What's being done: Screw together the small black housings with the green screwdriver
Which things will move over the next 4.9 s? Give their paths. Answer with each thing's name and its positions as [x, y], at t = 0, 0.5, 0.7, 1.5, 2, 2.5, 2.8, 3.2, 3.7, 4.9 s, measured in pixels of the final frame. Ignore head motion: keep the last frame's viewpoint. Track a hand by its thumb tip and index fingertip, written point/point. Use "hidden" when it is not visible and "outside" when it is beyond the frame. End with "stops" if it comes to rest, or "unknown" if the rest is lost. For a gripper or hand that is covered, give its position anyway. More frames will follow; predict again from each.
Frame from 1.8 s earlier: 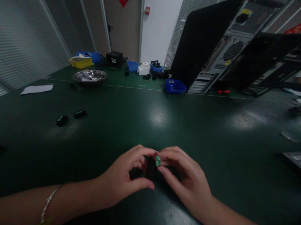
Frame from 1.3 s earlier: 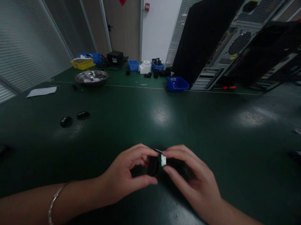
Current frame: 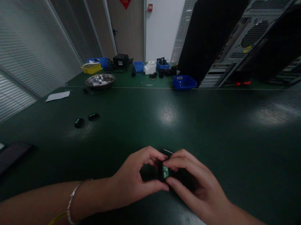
small black housing with green circuit board: [163, 171] [158, 176] [159, 177] [160, 177] [160, 176] [160, 176] [160, 177] [161, 177] [160, 178] hidden
left hand: [169, 192]/[168, 163] [165, 190]/[161, 173] [165, 189]/[162, 175] [162, 187]/[162, 175] [161, 187]/[163, 171] [163, 190]/[164, 168] [161, 185]/[159, 175] [158, 184]/[161, 175] [161, 185]/[160, 179] [174, 208]/[164, 191]
right hand: [171, 179]/[165, 170] [166, 183]/[159, 177] [167, 185]/[159, 180] [169, 185]/[160, 178] [167, 184]/[160, 177] [167, 183]/[158, 176] [167, 182]/[160, 176] [167, 183]/[161, 176] [167, 184]/[160, 178] [178, 169]/[171, 156]

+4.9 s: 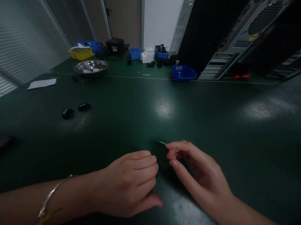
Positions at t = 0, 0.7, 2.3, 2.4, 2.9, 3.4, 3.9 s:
small black housing with green circuit board: hidden [153, 170] [150, 169] [150, 169] [114, 116] [109, 111] [107, 114]
green screwdriver: [182, 156] [182, 156] [182, 156] [179, 151] [177, 144] [177, 145] [175, 146]
left hand: [167, 201]/[157, 184] [147, 170]/[158, 170] unknown
right hand: [173, 162]/[166, 149] [194, 153]/[186, 144] [187, 144]/[177, 134] [174, 152]/[165, 141] [175, 155]/[163, 142] [175, 156]/[163, 145] [173, 156]/[164, 144]

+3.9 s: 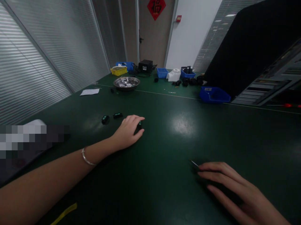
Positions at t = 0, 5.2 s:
small black housing with green circuit board: [139, 126] [172, 175]
green screwdriver: [214, 179] [213, 188]
left hand: [143, 130]/[145, 120] [170, 183]/[176, 175]
right hand: [211, 192]/[198, 173] [209, 195]/[204, 176]

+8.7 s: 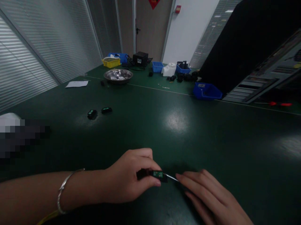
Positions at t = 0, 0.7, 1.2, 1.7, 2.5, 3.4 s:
small black housing with green circuit board: [159, 176] [157, 169] [158, 172] [159, 178] [163, 177] [165, 174]
green screwdriver: [192, 190] [197, 184] [200, 185] [197, 191] [196, 192] [195, 189]
left hand: [160, 183]/[164, 178] [153, 173]/[164, 169] [151, 171]/[163, 174] [153, 175]/[160, 180] [156, 179]/[158, 182] [158, 178]/[161, 180]
right hand: [189, 195]/[175, 179] [196, 192]/[187, 169] [199, 191]/[191, 169] [195, 196]/[182, 179] [194, 199]/[177, 183] [192, 194]/[178, 175]

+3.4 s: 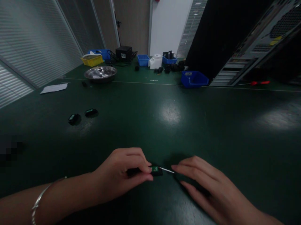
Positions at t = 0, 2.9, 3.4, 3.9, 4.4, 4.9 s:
green screwdriver: [188, 180] hidden hidden [183, 184] [184, 182] [184, 181]
left hand: [150, 176]/[152, 178] [147, 171]/[153, 177] [145, 171]/[153, 177] [147, 174]/[152, 180] stops

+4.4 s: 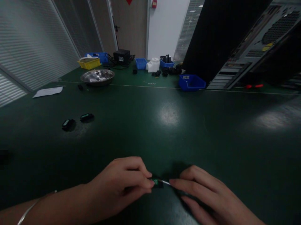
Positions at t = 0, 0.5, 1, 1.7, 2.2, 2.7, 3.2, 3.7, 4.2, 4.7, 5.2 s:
small black housing with green circuit board: [157, 183] [157, 183] [148, 173] [155, 184] [155, 186] [155, 186] [155, 185] [155, 184] [155, 184] [156, 186] [157, 188]
green screwdriver: [186, 194] [186, 192] [190, 188] [193, 196] [192, 196] [192, 196] [191, 196] [190, 194] [193, 200] [195, 201] [197, 201]
left hand: [147, 187]/[153, 193] [148, 187]/[154, 190] [148, 187]/[155, 170] [144, 186]/[159, 184] [147, 188]/[159, 185] [146, 187]/[159, 185] [149, 188]/[159, 184] [148, 188]/[158, 187] [147, 186]/[159, 184] [145, 184]/[159, 185] [147, 186]/[160, 186]
right hand: [184, 199]/[169, 188] [185, 195]/[168, 186] [188, 194]/[171, 178] [189, 199]/[175, 192] [190, 202]/[176, 192] [187, 197]/[174, 192] [186, 195]/[171, 190] [188, 198]/[172, 189] [187, 202]/[170, 194] [188, 204]/[174, 194] [191, 212]/[180, 198]

